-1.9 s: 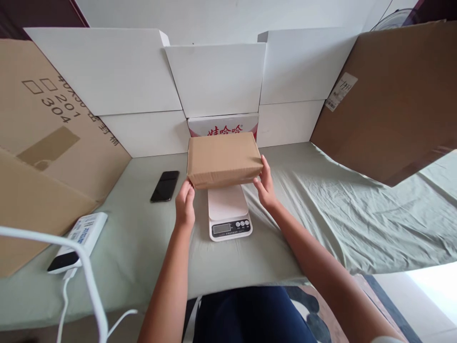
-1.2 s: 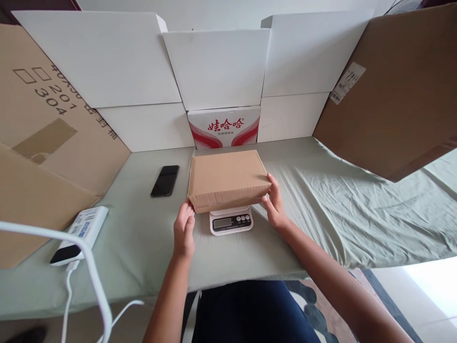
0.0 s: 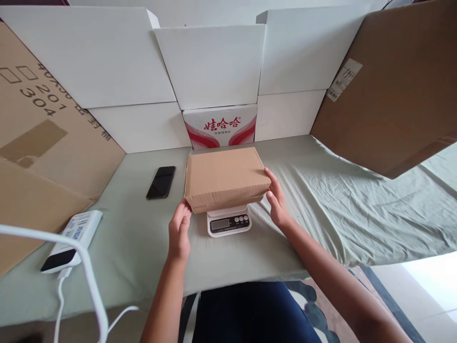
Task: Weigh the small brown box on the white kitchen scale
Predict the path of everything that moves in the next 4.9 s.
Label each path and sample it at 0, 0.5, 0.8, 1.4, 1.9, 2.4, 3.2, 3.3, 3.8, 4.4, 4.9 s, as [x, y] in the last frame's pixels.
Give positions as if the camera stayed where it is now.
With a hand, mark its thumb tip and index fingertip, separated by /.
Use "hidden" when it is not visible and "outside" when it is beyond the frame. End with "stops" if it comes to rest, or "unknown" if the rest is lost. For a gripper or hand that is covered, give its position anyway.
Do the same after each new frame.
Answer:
small brown cardboard box: [226, 179] [223, 153] [223, 159] [222, 159] [224, 174] [224, 178] [225, 178] [226, 176] [223, 155] stops
left hand: [185, 213]/[189, 194] [194, 169]/[198, 166] [195, 172]/[199, 170] [192, 171]/[197, 167] [182, 210]/[187, 189] [179, 214]/[178, 192] [187, 211]/[192, 194] [185, 206]/[191, 189] [197, 171]/[199, 167] [167, 173]/[169, 165] [189, 170]/[194, 167]
right hand: [268, 190]/[264, 168] [252, 160]/[252, 145] [249, 162]/[249, 149] [247, 165]/[250, 150] [262, 196]/[267, 169] [265, 194]/[272, 168] [264, 192]/[263, 168] [264, 189]/[265, 164] [248, 161]/[251, 147] [261, 159]/[266, 147] [250, 165]/[252, 151]

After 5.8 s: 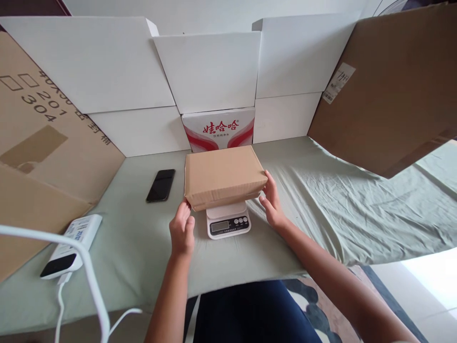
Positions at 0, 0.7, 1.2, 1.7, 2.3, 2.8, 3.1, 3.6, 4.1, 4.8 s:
small brown cardboard box: [224, 177] [223, 182] [223, 182] [223, 182] [223, 182] [223, 182] [223, 182] [224, 182] [221, 152] [220, 160]
left hand: [191, 214]/[191, 195] [183, 216]/[177, 196] [186, 213]/[180, 194] [185, 212]/[180, 194] [185, 212]/[181, 194] [184, 211]/[181, 193] [184, 211]/[181, 193] [187, 211]/[190, 196] unknown
right hand: [260, 196]/[263, 172] [267, 194]/[272, 171] [269, 188]/[271, 169] [266, 185]/[264, 169] [264, 183]/[260, 171] [269, 181]/[263, 169] [268, 181]/[261, 170] [266, 182]/[258, 171] [262, 164]/[260, 144] [246, 161]/[246, 152]

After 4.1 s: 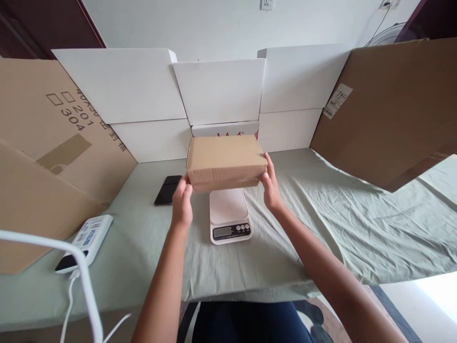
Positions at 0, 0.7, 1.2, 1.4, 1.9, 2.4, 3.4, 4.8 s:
small brown cardboard box: [226, 163] [224, 170] [223, 172] [223, 171] [229, 190] [227, 192] [226, 192] [224, 171]
right hand: [263, 175]/[262, 156] [248, 172]/[249, 163] [250, 174]/[251, 161] [248, 175]/[249, 161] [261, 204]/[266, 180] [261, 203]/[260, 182] [266, 200]/[261, 182] [258, 169]/[261, 159]

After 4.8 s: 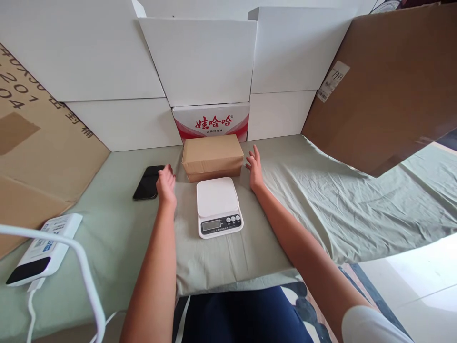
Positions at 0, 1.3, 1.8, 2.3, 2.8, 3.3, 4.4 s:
small brown cardboard box: [213, 158] [214, 181] [215, 182] [211, 160] [212, 157] [212, 158] [215, 164]
left hand: [159, 169]/[172, 163] [171, 221]/[177, 199] [168, 221]/[173, 197] [161, 193]/[169, 174] [181, 171]/[186, 164] [174, 169]/[181, 163] [148, 197]/[175, 180]
right hand: [250, 155]/[253, 145] [250, 196]/[254, 167] [252, 195]/[258, 166] [252, 177]/[251, 151] [238, 158]/[239, 144] [241, 158]/[244, 144] [246, 192]/[257, 162]

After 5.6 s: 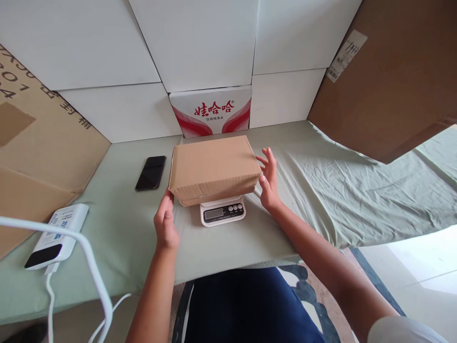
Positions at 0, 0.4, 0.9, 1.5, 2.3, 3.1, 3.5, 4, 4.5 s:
small brown cardboard box: [214, 170] [214, 170] [215, 145] [214, 147] [214, 147] [212, 145] [217, 172] stops
left hand: [167, 209]/[172, 186] [171, 208]/[179, 188] [179, 159]/[186, 153] [177, 161]/[184, 156] [181, 161]/[187, 156] [176, 179]/[181, 161] [176, 210]/[180, 186] [177, 208]/[179, 185] [174, 203]/[179, 181]
right hand: [261, 177]/[268, 148] [254, 180]/[253, 153] [242, 146]/[246, 127] [242, 147]/[243, 132] [241, 146]/[242, 132] unknown

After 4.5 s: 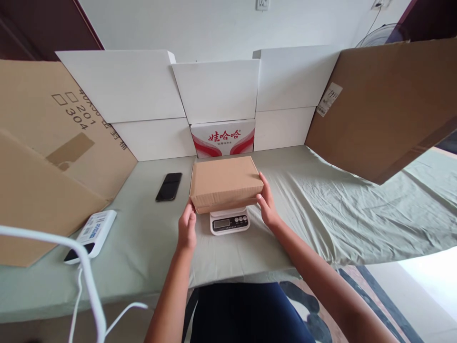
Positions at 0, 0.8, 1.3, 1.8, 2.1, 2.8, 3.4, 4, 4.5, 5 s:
small brown cardboard box: [226, 184] [222, 167] [222, 166] [223, 162] [227, 179] [226, 183] [226, 182] [223, 163] stops
left hand: [190, 209]/[194, 193] [197, 176]/[199, 171] [190, 175]/[195, 171] [193, 188]/[196, 175] [194, 214]/[197, 197] [189, 215]/[192, 198] [190, 214]/[194, 198] [195, 173]/[199, 170] [174, 178]/[176, 171] [196, 174]/[199, 169]
right hand: [257, 192]/[258, 171] [246, 167]/[247, 154] [248, 168]/[249, 156] [248, 180]/[256, 158] [255, 196]/[262, 173] [259, 194]/[260, 175] [258, 193]/[258, 174] [246, 167]/[247, 152] [252, 167]/[254, 156] [247, 170]/[250, 154]

